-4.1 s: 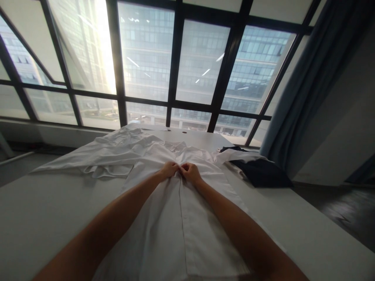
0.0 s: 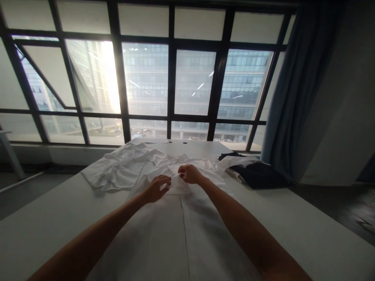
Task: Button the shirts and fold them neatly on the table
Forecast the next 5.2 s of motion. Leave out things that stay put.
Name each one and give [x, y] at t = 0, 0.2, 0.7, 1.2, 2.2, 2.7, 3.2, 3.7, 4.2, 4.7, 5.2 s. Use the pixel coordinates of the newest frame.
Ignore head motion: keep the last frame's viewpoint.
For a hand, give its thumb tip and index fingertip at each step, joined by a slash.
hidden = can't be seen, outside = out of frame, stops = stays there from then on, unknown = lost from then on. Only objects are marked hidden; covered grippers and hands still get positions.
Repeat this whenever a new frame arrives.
white long-sleeved button shirt: [176, 207] [179, 211] [179, 211] [183, 212] [181, 206] [179, 209] [168, 192] [166, 192] [166, 191] [169, 197] [175, 197]
left hand: [169, 188]/[171, 187] [166, 203]/[171, 206] [165, 203]/[165, 205] [177, 179]/[182, 179] [155, 167]/[150, 168] [148, 175]/[142, 181] [142, 175]/[141, 177] [141, 174]/[146, 169] [148, 180]/[148, 174] stops
right hand: [181, 178]/[178, 175] [187, 180]/[188, 175] [198, 179]/[198, 178] [200, 200]/[211, 205] [214, 220]/[222, 212] [188, 184]/[199, 185] [161, 156]/[162, 153] [155, 158]/[156, 155] [149, 164]/[151, 160] [158, 170]/[159, 166] unknown

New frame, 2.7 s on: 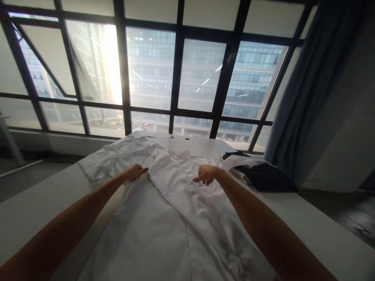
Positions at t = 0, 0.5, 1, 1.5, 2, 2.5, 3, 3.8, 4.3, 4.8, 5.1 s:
white long-sleeved button shirt: [179, 207] [169, 189] [166, 189] [166, 188] [170, 194] [175, 195] [180, 195] [181, 203] [181, 203] [179, 208] [180, 208]
left hand: [148, 170]/[141, 176] [141, 170]/[141, 171] [141, 169]/[147, 164] [148, 176]/[148, 169] [148, 176]/[147, 169] [148, 176]/[147, 169] [148, 176]/[147, 169] [163, 163]/[161, 157] [160, 153]/[159, 157] [140, 199]/[142, 196] [137, 213]/[139, 209]
right hand: [191, 183]/[202, 184] [162, 151]/[163, 148] [156, 153]/[157, 150] [149, 159]/[152, 154] [159, 166]/[160, 162] unknown

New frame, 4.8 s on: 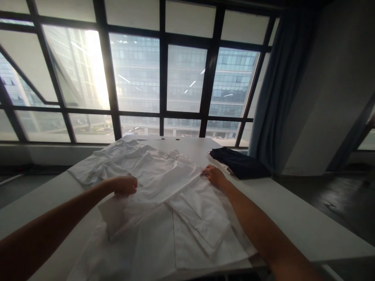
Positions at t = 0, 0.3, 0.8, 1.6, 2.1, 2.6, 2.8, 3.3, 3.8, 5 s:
white long-sleeved button shirt: [171, 201] [172, 201] [172, 202] [171, 193] [171, 189] [169, 187] [170, 186] [170, 188] [169, 188] [171, 182]
left hand: [135, 196]/[136, 194] [132, 207]/[134, 205] [133, 215]/[122, 212] [171, 176]/[173, 171] [177, 178]/[181, 172] [153, 159]/[151, 155] [148, 160]/[149, 156] unknown

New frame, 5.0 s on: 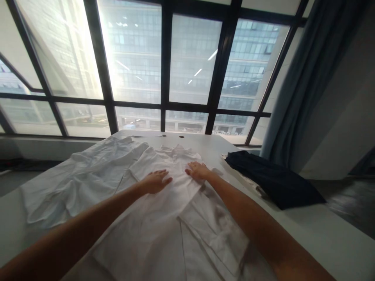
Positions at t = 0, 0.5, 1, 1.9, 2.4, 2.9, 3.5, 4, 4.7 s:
white long-sleeved button shirt: [173, 203] [176, 205] [178, 209] [176, 211] [186, 213] [196, 214] [194, 210] [188, 213] [176, 220]
left hand: [169, 177]/[167, 171] [173, 193]/[175, 182] [167, 233]/[169, 210] [102, 237]/[86, 242] [136, 233]/[143, 221] [175, 269]/[185, 259] [164, 252]/[166, 221] unknown
right hand: [186, 169]/[187, 163] [187, 177]/[189, 169] [191, 201]/[192, 189] [235, 209]/[244, 205] [236, 211]/[243, 211] [237, 210]/[243, 209] [237, 210]/[242, 206] unknown

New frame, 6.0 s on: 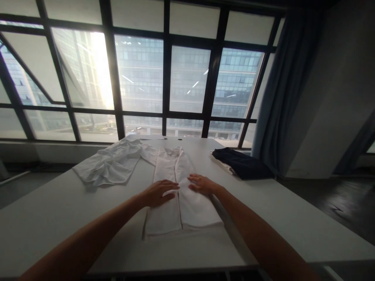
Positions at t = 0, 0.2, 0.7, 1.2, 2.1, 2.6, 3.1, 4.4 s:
white long-sleeved button shirt: [179, 187] [180, 191] [182, 199] [179, 185] [181, 186] [180, 179] [182, 188] [181, 182]
left hand: [176, 199]/[182, 192] [176, 207]/[184, 192] [185, 185]/[188, 182] [185, 186]/[190, 178] [165, 152]/[163, 156] [170, 139]/[168, 137] [178, 168]/[176, 162] [167, 178]/[171, 175]
right hand: [189, 186]/[188, 177] [192, 194]/[189, 181] [188, 170]/[186, 167] [183, 158]/[183, 155] [187, 155]/[189, 156] [192, 141]/[194, 142] [181, 164]/[184, 161] [201, 173]/[197, 169]

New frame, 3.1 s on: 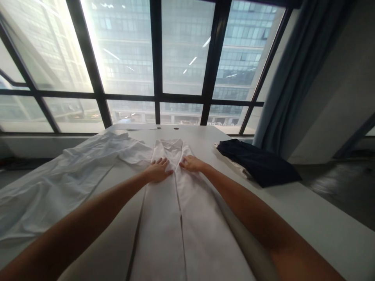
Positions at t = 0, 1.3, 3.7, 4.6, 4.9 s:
white long-sleeved button shirt: [179, 199] [177, 197] [174, 182] [174, 187] [173, 186]
left hand: [174, 172]/[170, 163] [156, 198]/[162, 191] [153, 154]/[152, 152] [166, 203]/[166, 187] [162, 211]/[162, 188]
right hand: [178, 165]/[182, 160] [205, 182]/[199, 174] unknown

